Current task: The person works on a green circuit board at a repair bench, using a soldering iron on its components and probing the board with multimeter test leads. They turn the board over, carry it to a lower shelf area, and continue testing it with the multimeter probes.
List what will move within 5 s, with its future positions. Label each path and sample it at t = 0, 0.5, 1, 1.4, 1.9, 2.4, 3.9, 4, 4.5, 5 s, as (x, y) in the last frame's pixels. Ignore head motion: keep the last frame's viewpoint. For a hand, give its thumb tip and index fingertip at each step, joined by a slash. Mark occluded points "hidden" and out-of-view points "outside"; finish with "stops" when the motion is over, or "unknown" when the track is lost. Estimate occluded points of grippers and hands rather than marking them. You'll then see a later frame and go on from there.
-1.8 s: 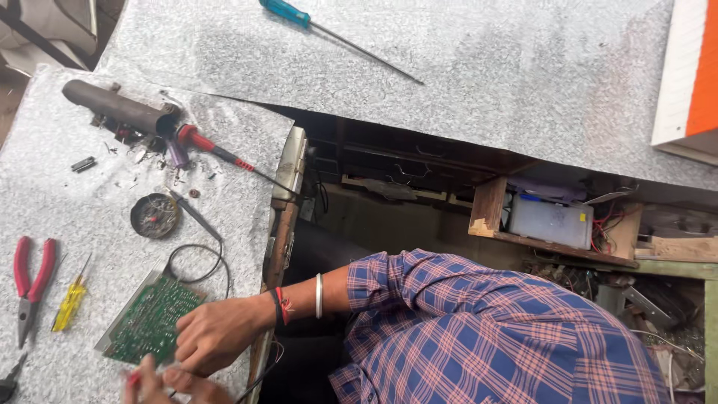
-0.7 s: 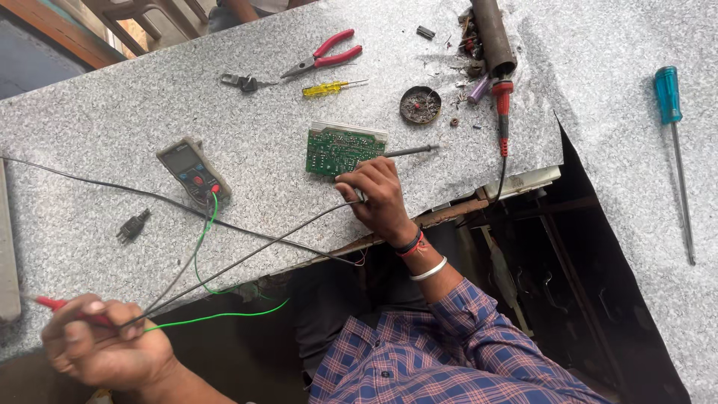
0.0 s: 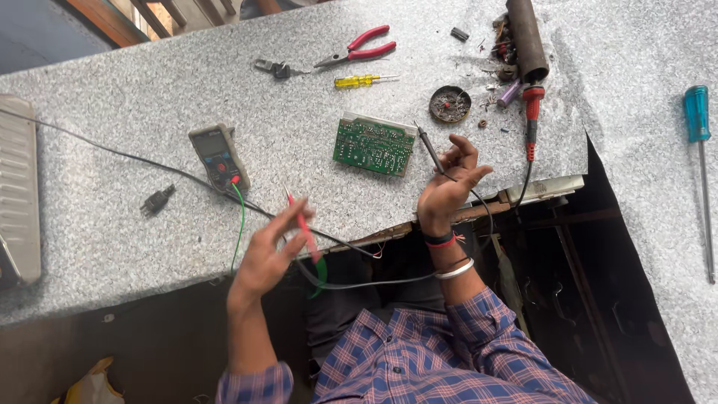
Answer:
green circuit board with heatsink: (374, 145) (374, 145) (374, 145) (368, 156) stops
red multimeter probe with green lead: (305, 231) (334, 120) (316, 122) (322, 134) (319, 137) (322, 140) (322, 144) (322, 145) (326, 145) (328, 144)
black multimeter probe with black lead: (431, 150) (432, 137) (451, 161) (432, 149) (427, 152) (433, 144) (442, 171) (440, 171) (432, 168) (427, 167)
left hand: (293, 233)/(296, 202) (351, 122)/(356, 104) (327, 115)/(346, 106) (343, 123)/(353, 120) (354, 141)/(345, 132) (359, 137)/(344, 137) (324, 136)/(356, 121) stops
right hand: (496, 166)/(457, 135) (443, 139)/(436, 128) (487, 171)/(467, 178) (467, 151)/(451, 150) (431, 152)/(437, 144) (442, 143)/(432, 136) (414, 154)/(409, 143) (413, 155)/(408, 143) (405, 156)/(401, 142) (405, 156)/(399, 144)

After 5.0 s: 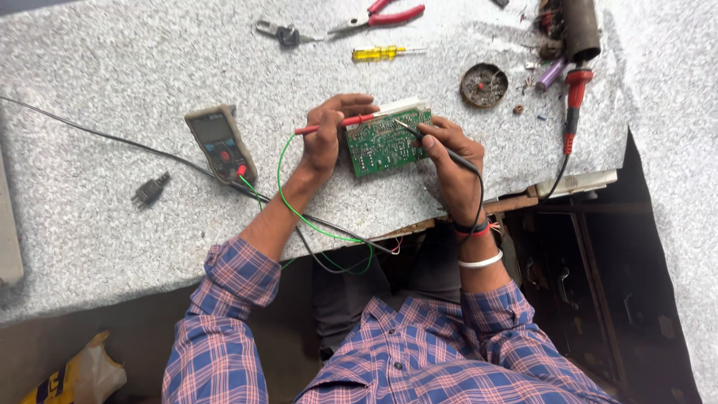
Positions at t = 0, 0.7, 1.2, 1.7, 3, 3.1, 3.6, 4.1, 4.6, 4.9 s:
green circuit board with heatsink: (388, 141) (403, 135) (394, 138) (392, 138) (380, 147) (381, 147) (389, 147) (389, 133) (404, 121) (429, 116)
red multimeter probe with green lead: (339, 123) (363, 112) (352, 113) (322, 106) (302, 103) (302, 105) (310, 108) (317, 115) (325, 124) (333, 135)
black multimeter probe with black lead: (441, 147) (458, 136) (451, 141) (449, 141) (437, 152) (437, 152) (449, 147) (431, 102) (456, 112) (500, 137)
left hand: (340, 111)/(367, 98) (367, 89)/(394, 92) (359, 88)/(382, 90) (313, 66)/(351, 86) (333, 91)/(316, 112) (336, 94)/(318, 113) (343, 98)/(327, 117) (355, 114)/(349, 114) (361, 112)/(358, 112) (373, 122)/(370, 114)
right hand: (428, 141)/(420, 127) (444, 128)/(437, 116) (433, 124)/(425, 115) (434, 127)/(425, 118) (419, 141)/(413, 131) (420, 142)/(413, 132) (432, 135)/(432, 117) (392, 161)/(410, 100) (398, 160)/(454, 88) (414, 158)/(489, 131)

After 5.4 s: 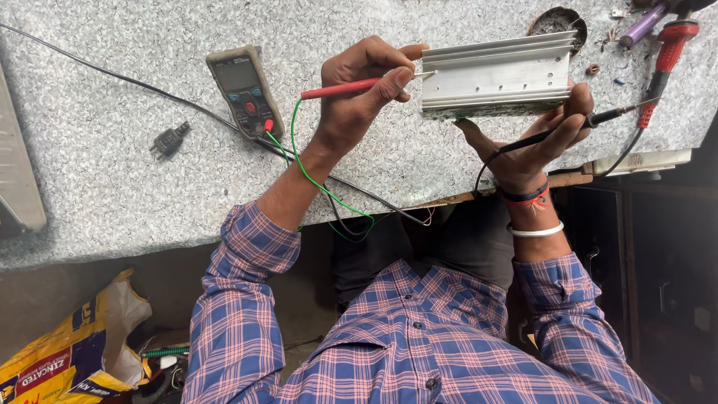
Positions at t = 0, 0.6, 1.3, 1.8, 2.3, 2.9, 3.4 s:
green circuit board with heatsink: (496, 80) (480, 80) (451, 91) (450, 90) (453, 88) (431, 63) (431, 68)
red multimeter probe with green lead: (359, 86) (351, 82) (341, 70) (343, 69) (368, 37) (347, 10) (360, 19)
black multimeter probe with black lead: (583, 123) (565, 104) (526, 91) (525, 79) (523, 58) (523, 58) (492, 64)
left hand: (406, 77)/(408, 70) (403, 75)/(401, 68) (387, 67)/(378, 70) (376, 64)/(389, 74) (419, 88)/(408, 45) (390, 45)/(382, 26) (391, 45)/(382, 24)
right hand: (462, 129)/(576, 122) (456, 128)/(555, 103) (441, 138)/(503, 90) (438, 136)/(509, 71) (437, 123)/(515, 38) (510, 89)/(516, 36) (512, 94)/(501, 62)

